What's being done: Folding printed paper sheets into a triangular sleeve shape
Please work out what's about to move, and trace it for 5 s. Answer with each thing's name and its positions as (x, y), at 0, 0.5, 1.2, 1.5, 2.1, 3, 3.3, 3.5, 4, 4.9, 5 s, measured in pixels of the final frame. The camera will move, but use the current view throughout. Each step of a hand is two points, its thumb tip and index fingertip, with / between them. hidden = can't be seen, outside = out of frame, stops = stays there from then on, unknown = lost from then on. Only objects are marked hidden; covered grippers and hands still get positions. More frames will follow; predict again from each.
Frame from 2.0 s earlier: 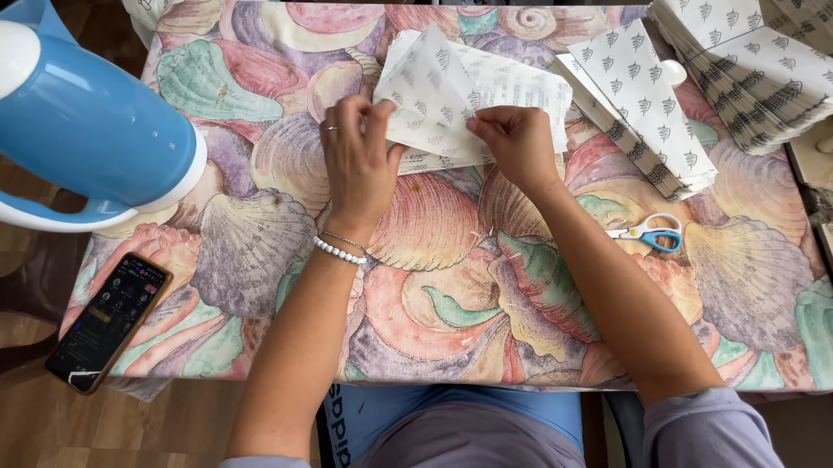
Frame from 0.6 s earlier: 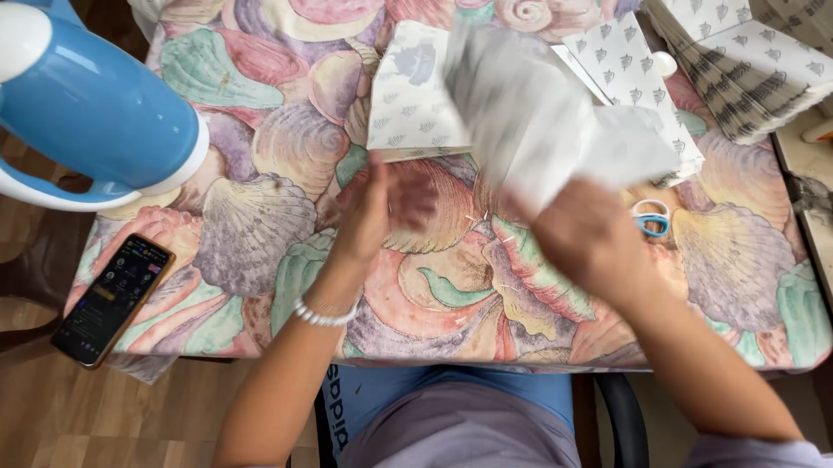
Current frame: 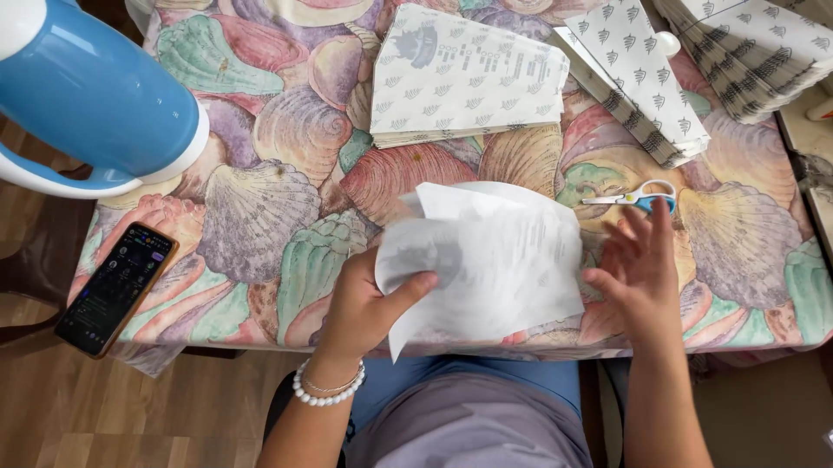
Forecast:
printed white paper sheets: (479, 263) (473, 256) (499, 255) (493, 237) (499, 234) (504, 228) (502, 226) (497, 226) (484, 239) (497, 296) (497, 296)
left hand: (438, 277)/(436, 255) (407, 239)/(397, 224) (419, 250)/(417, 231) (409, 239)/(408, 229) (399, 234)/(412, 227) (404, 231)/(409, 228) (407, 231)/(406, 228) (410, 229)/(409, 227) (408, 245)/(410, 248) (422, 224)/(427, 222) (423, 224)/(427, 221)
right hand: (580, 278)/(659, 198) (571, 270)/(602, 207) (600, 272)/(650, 217) (593, 257)/(667, 208) (584, 255)/(662, 210) (572, 258)/(627, 212) (581, 260)/(648, 207) (631, 231)/(661, 188) (534, 199)/(528, 202) (481, 228)/(475, 223) (480, 230)/(479, 226)

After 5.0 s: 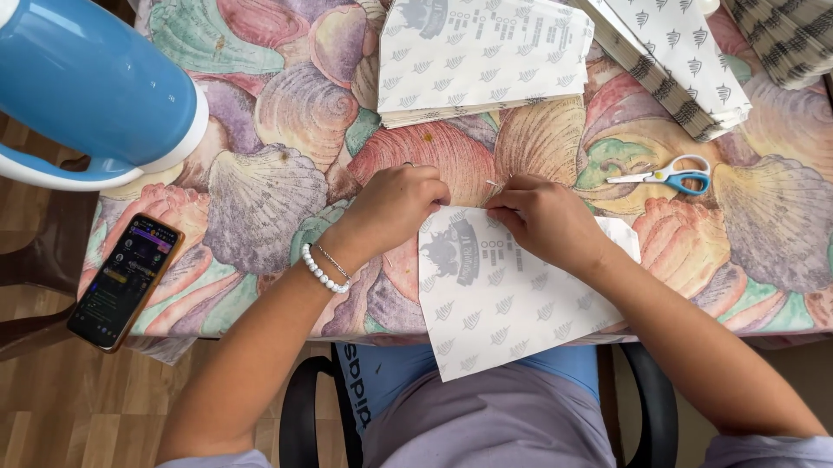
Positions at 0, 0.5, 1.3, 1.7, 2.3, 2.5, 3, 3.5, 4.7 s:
left hand: (436, 208)/(440, 206) (442, 210)/(443, 219) (437, 209)/(446, 215) (443, 214)/(450, 218) (444, 218)/(440, 229) (436, 214)/(444, 217) (450, 239)/(482, 210) (458, 249)/(480, 213) (468, 251)/(499, 217)
right hand: (497, 214)/(496, 209) (529, 224)/(532, 226) (541, 222)/(538, 219) (540, 228)/(529, 226) (530, 224)/(487, 217) (536, 228)/(485, 218) (531, 226)/(489, 221) (610, 213)/(598, 228) (624, 242)/(559, 214)

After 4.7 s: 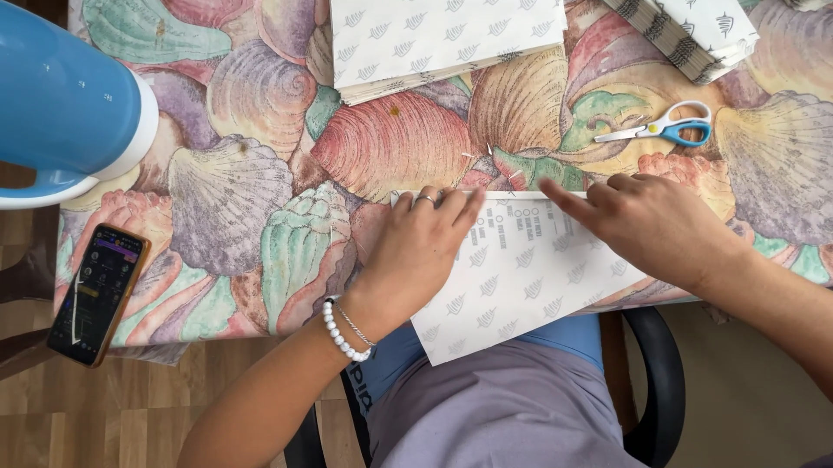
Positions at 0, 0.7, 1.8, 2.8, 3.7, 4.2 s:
left hand: (450, 231)/(480, 191) (449, 229)/(489, 191) (519, 228)/(552, 188) stops
right hand: (621, 205)/(547, 181) (635, 211)/(561, 187) (618, 202)/(618, 216) (609, 207)/(601, 201) (610, 201)/(625, 214) (629, 202)/(617, 207)

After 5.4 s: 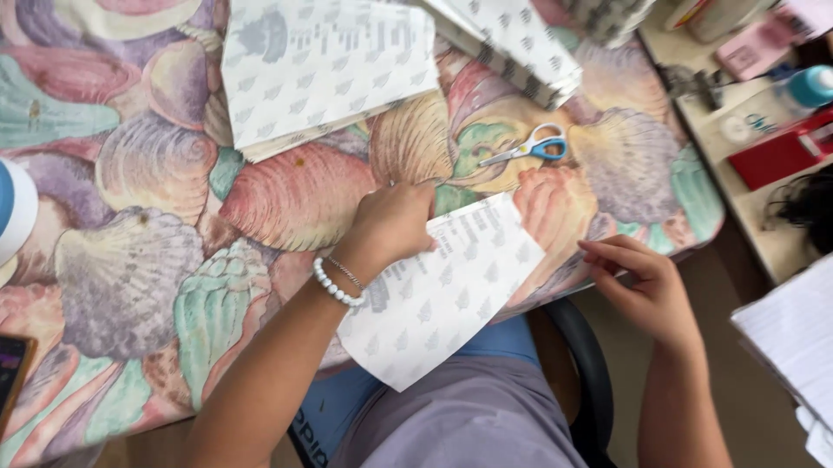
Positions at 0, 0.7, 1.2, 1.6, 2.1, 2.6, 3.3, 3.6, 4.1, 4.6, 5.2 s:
printed white paper sheets: (440, 286) (448, 211) (465, 215) (470, 229) (425, 240) (428, 233) (442, 234) (437, 233) stops
left hand: (432, 245)/(425, 219) (411, 250)/(400, 235) (351, 327)/(233, 236) (337, 253)/(339, 216) (333, 241)/(334, 230) (338, 293)/(348, 276) (359, 310)/(358, 300) (353, 310)/(355, 304) (349, 310)/(352, 308) (352, 310)/(351, 312) (352, 313)/(359, 298)
right hand: (594, 267)/(581, 246) (477, 221)/(481, 209) (518, 204)/(485, 113) (455, 214)/(393, 185) (389, 215)/(357, 170) (381, 343)/(376, 310) (403, 304)/(401, 300) (398, 282)/(399, 281) (404, 287)/(408, 293) (411, 285)/(414, 288) (415, 286)/(415, 290)

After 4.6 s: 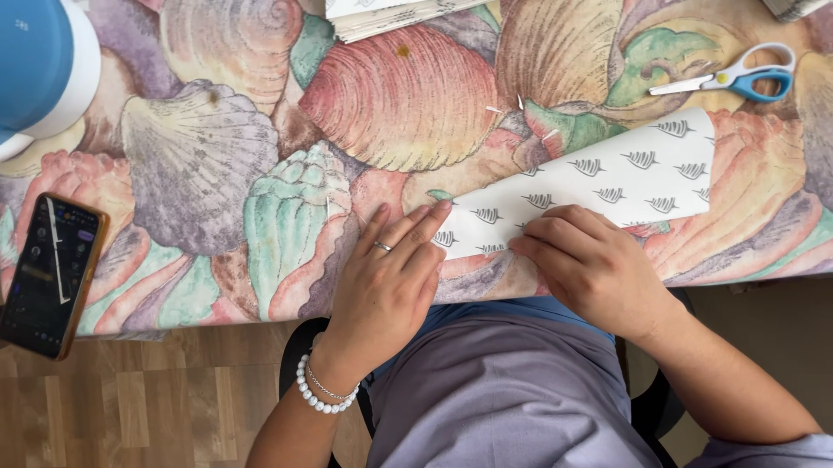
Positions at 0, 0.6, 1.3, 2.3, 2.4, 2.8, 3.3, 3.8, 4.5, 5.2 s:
printed white paper sheets: (573, 189) (573, 192) (570, 192) (554, 192) (550, 191) (547, 193) (548, 194) (554, 199) (544, 195) (593, 66)
left hand: (443, 259)/(440, 260) (442, 262)/(453, 246) (440, 264)/(452, 250) (435, 265)/(448, 254) (438, 266)/(451, 253) (449, 270)/(473, 256) (427, 269)/(462, 268) (447, 265)/(468, 266) (436, 268)/(461, 265) (548, 169)/(539, 161)
right hand: (523, 245)/(522, 247) (530, 248)/(522, 249) (567, 243)/(550, 233) (647, 159)/(687, 104) (611, 227)/(618, 204) (638, 231)/(610, 222) (585, 242)/(572, 176) (627, 156)/(611, 135) (676, 217)/(657, 210) (679, 257)/(716, 187)

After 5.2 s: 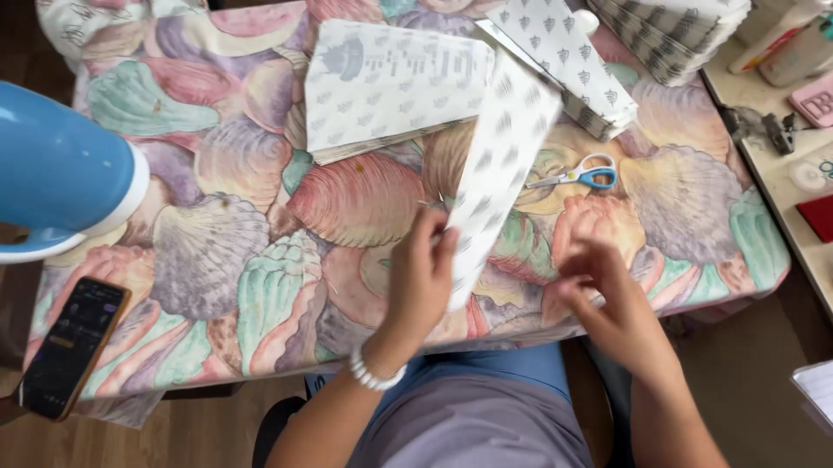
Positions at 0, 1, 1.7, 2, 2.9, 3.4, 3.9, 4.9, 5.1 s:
printed white paper sheets: (497, 169) (562, 52) stops
printed white paper sheets: (397, 81) (397, 81) (385, 57) (383, 57) (387, 174) (439, 215) (471, 221) (459, 238) (455, 234)
left hand: (454, 231)/(450, 227) (257, 120)/(252, 82) (349, 117)/(342, 119) (355, 110)/(335, 97) (356, 170)/(349, 170) (363, 250)/(360, 228) (375, 254)/(364, 247) (379, 252)/(366, 259) (375, 251)/(378, 225)
right hand: (559, 289)/(573, 238) (394, 132)/(382, 126) (401, 114)/(398, 108) (388, 118)/(390, 111) (431, 289)/(421, 191) (545, 224)/(592, 169) (553, 234)/(610, 167) (549, 232)/(601, 176) (549, 234)/(599, 178)

